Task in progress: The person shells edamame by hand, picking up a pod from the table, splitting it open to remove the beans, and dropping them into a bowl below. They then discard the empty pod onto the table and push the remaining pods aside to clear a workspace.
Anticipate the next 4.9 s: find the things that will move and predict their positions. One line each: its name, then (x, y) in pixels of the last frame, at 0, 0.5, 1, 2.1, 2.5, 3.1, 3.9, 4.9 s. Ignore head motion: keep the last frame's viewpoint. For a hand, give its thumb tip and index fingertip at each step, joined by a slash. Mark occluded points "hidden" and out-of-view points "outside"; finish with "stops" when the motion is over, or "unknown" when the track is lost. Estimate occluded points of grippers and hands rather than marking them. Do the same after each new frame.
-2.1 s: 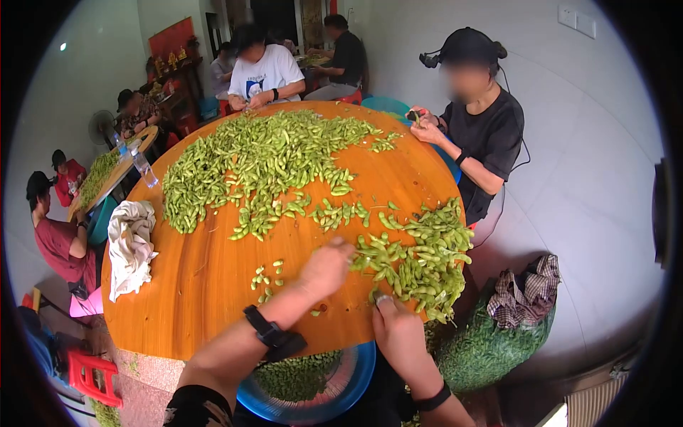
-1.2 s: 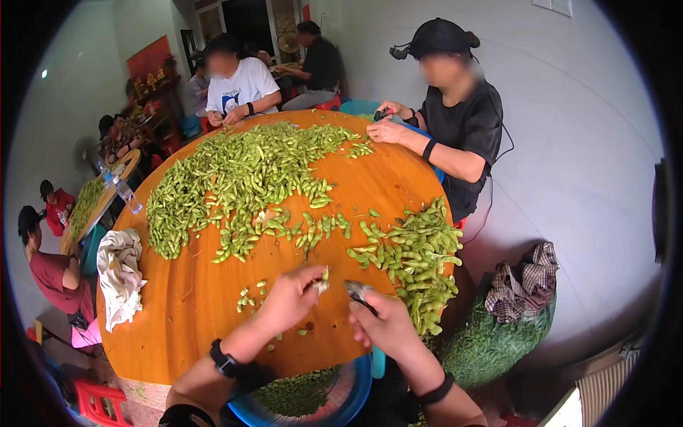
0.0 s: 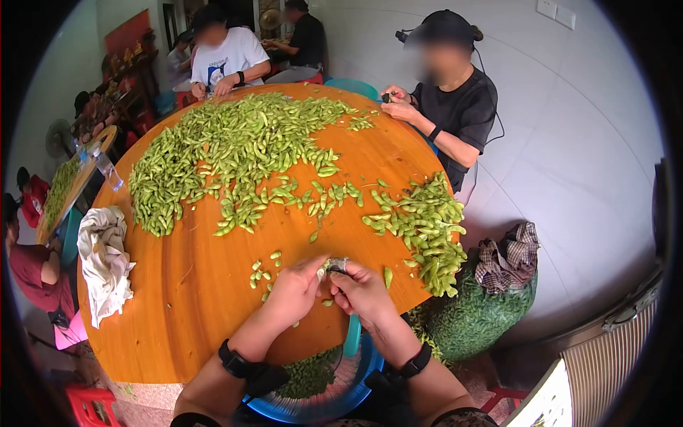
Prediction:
shelling tool with teal handle: (347, 290) (358, 288) (343, 272) (351, 287) (341, 274) (342, 277) (342, 278) (336, 272)
green edamame pod: (326, 267) (323, 255) (312, 255) (320, 260) (313, 260) (319, 270) (322, 271) (311, 259)
left hand: (315, 277)/(327, 257) (321, 261)/(329, 244) (309, 267)/(315, 242) (316, 269)/(329, 252) (309, 266)/(317, 254) (308, 278)/(318, 237) (313, 280)/(321, 250) (306, 259)/(317, 253)
right hand: (334, 273)/(328, 278) (342, 261)/(336, 259) (323, 269)/(322, 276) (331, 268)/(326, 271) (324, 269)/(320, 274) (325, 276)/(321, 280) (327, 277)/(323, 279) (320, 266)/(316, 269)

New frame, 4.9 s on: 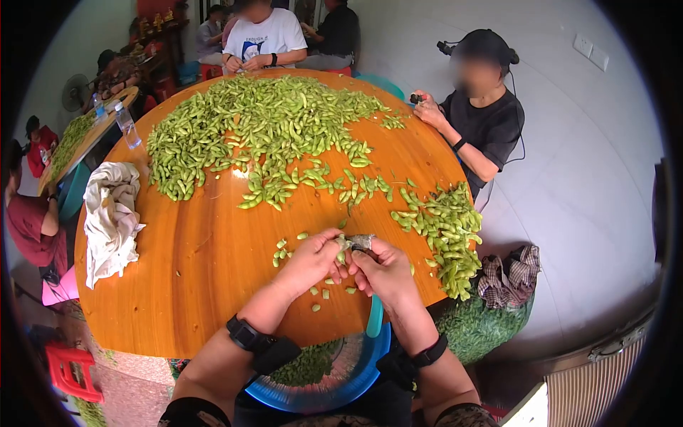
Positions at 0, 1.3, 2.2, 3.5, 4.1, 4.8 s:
shelling tool with teal handle: (369, 259) (426, 261) (435, 269) (383, 286) (370, 273) (361, 274)
green edamame pod: (341, 244) (401, 241) (409, 249) stops
green edamame pod: hidden hidden (355, 203) (356, 267) (344, 256) (335, 257)
left hand: (338, 243)/(348, 239) (321, 251)/(324, 251) (354, 208)/(348, 203) (348, 283)/(362, 259) (335, 257)/(347, 247) (324, 258)/(344, 249)
right hand: (354, 252)/(350, 255) (414, 250)/(409, 251) (431, 270)/(434, 269) (367, 284)/(363, 289) (356, 268)/(349, 267) (346, 273)/(341, 271)

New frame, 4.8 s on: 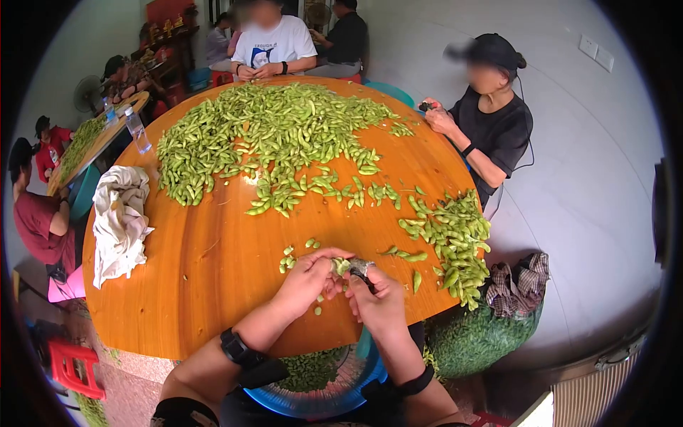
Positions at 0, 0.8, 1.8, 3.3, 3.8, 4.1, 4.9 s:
shelling tool with teal handle: (366, 282) (361, 284) (395, 292) (378, 284) (370, 285) (372, 276) (369, 277)
green edamame pod: (341, 265) (343, 267) (380, 260) (418, 257) stops
left hand: (330, 265)/(350, 257) (336, 263)/(351, 261) (331, 273)/(346, 266) (342, 276)/(359, 247) (335, 274)/(353, 255) (340, 261)/(353, 258) (340, 263)/(345, 266)
right hand: (352, 280)/(347, 279) (351, 280)/(346, 287) (390, 272)/(385, 268) (363, 281)/(357, 287) (360, 272)/(355, 278) (361, 271)/(355, 276) (352, 272)/(347, 269)

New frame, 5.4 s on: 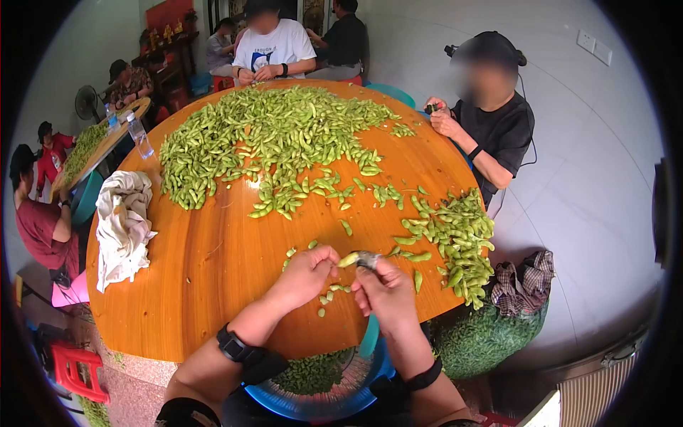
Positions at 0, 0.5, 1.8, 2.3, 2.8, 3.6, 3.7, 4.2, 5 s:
shelling tool with teal handle: (370, 280) (426, 270) (384, 294) (382, 275) (379, 274) (428, 275) (408, 280) (425, 272) (400, 283)
green edamame pod: (349, 259) (400, 264) hidden hidden hidden hidden hidden hidden hidden
green edamame pod: (347, 227) (349, 229) (359, 266) (353, 259) (353, 256) (426, 261) hidden hidden hidden
green edamame pod: hidden hidden hidden hidden hidden hidden hidden (404, 198) (383, 268)
left hand: (328, 266)/(337, 267) (337, 234)/(349, 223) (351, 271)/(368, 258) (347, 261)/(359, 257) (346, 264)/(358, 259) (336, 262)/(344, 254) (343, 255)/(350, 245) (401, 202)/(401, 195) (382, 267)/(383, 262)
right hand: (360, 270)/(353, 267) (418, 270)/(420, 267) (373, 273)/(366, 276) (367, 272)/(359, 268) (366, 267)/(359, 267) (423, 282)/(422, 277) (406, 294)/(408, 289) (422, 283)/(424, 279) (389, 284)/(389, 282)

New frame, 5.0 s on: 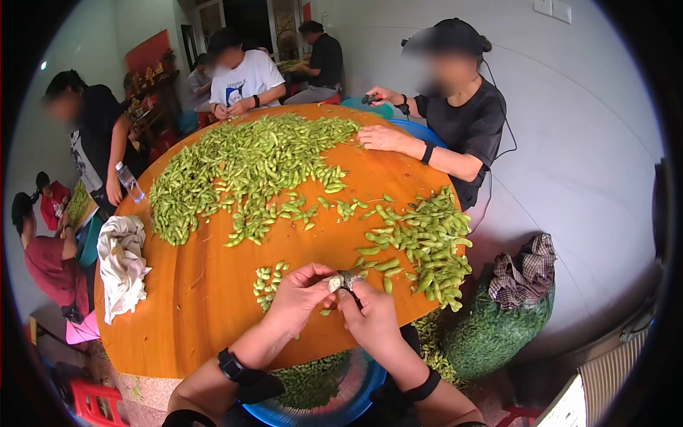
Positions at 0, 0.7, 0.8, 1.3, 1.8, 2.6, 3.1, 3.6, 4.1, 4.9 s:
shelling tool with teal handle: (353, 294) (350, 296) (350, 297) (352, 296) (346, 301) (349, 305) (348, 302) (351, 300) (349, 302) (384, 279)
green edamame pod: (334, 281) (324, 284) (326, 285) (335, 288) (332, 290) (330, 285) (334, 289) (334, 289) (327, 290) (371, 284)
left hand: (333, 280)/(335, 275) (323, 287)/(334, 267) (324, 287)/(333, 270) (324, 297)/(339, 270) (322, 300)/(331, 270) (324, 294)/(337, 272) (324, 296)/(339, 275) (326, 296)/(337, 277) (322, 296)/(325, 284) (315, 209)/(319, 205)
right hand: (342, 296)/(342, 293) (339, 294)/(331, 293) (337, 294)/(330, 297) (343, 292)/(338, 301) (336, 300)/(332, 307) (339, 293)/(333, 301) (340, 302)/(337, 313) (342, 296)/(336, 301) (339, 305)/(338, 299) (383, 286)/(388, 287)

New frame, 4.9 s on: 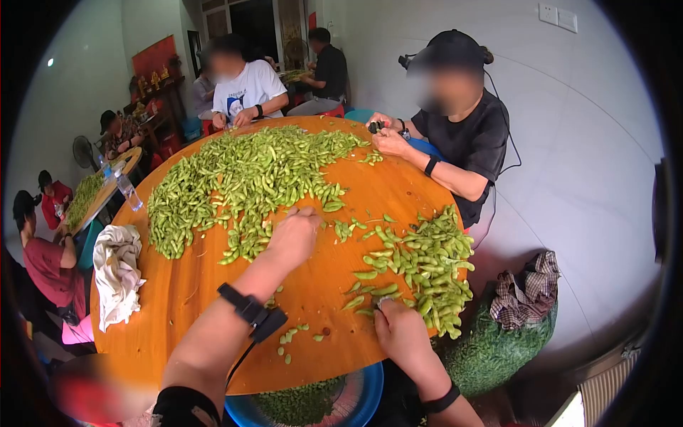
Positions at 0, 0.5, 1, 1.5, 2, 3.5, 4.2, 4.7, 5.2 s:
shelling tool with teal handle: (380, 306) (389, 303) (336, 337) (332, 336) (336, 348) (323, 330) (330, 349) (320, 330) (320, 334)
green edamame pod: (319, 222) (333, 238) (319, 326) (316, 321) (310, 317) (302, 314) (308, 318) (300, 314) (306, 319)
left hand: (311, 230)/(315, 226) (320, 244)/(334, 233) (311, 332)/(324, 310) (309, 328)/(320, 313) (302, 316)/(318, 312) (294, 321)/(307, 301) (303, 315)/(317, 311) (301, 316)/(311, 312) (303, 321)/(314, 310)
right hand: (379, 314)/(384, 315) (380, 305)/(381, 313) (326, 334)/(320, 341) (323, 331)/(317, 336) (321, 328)/(312, 329) (309, 327)/(305, 327) (318, 327)/(309, 327) (310, 323)/(303, 324) (309, 328)/(303, 326)

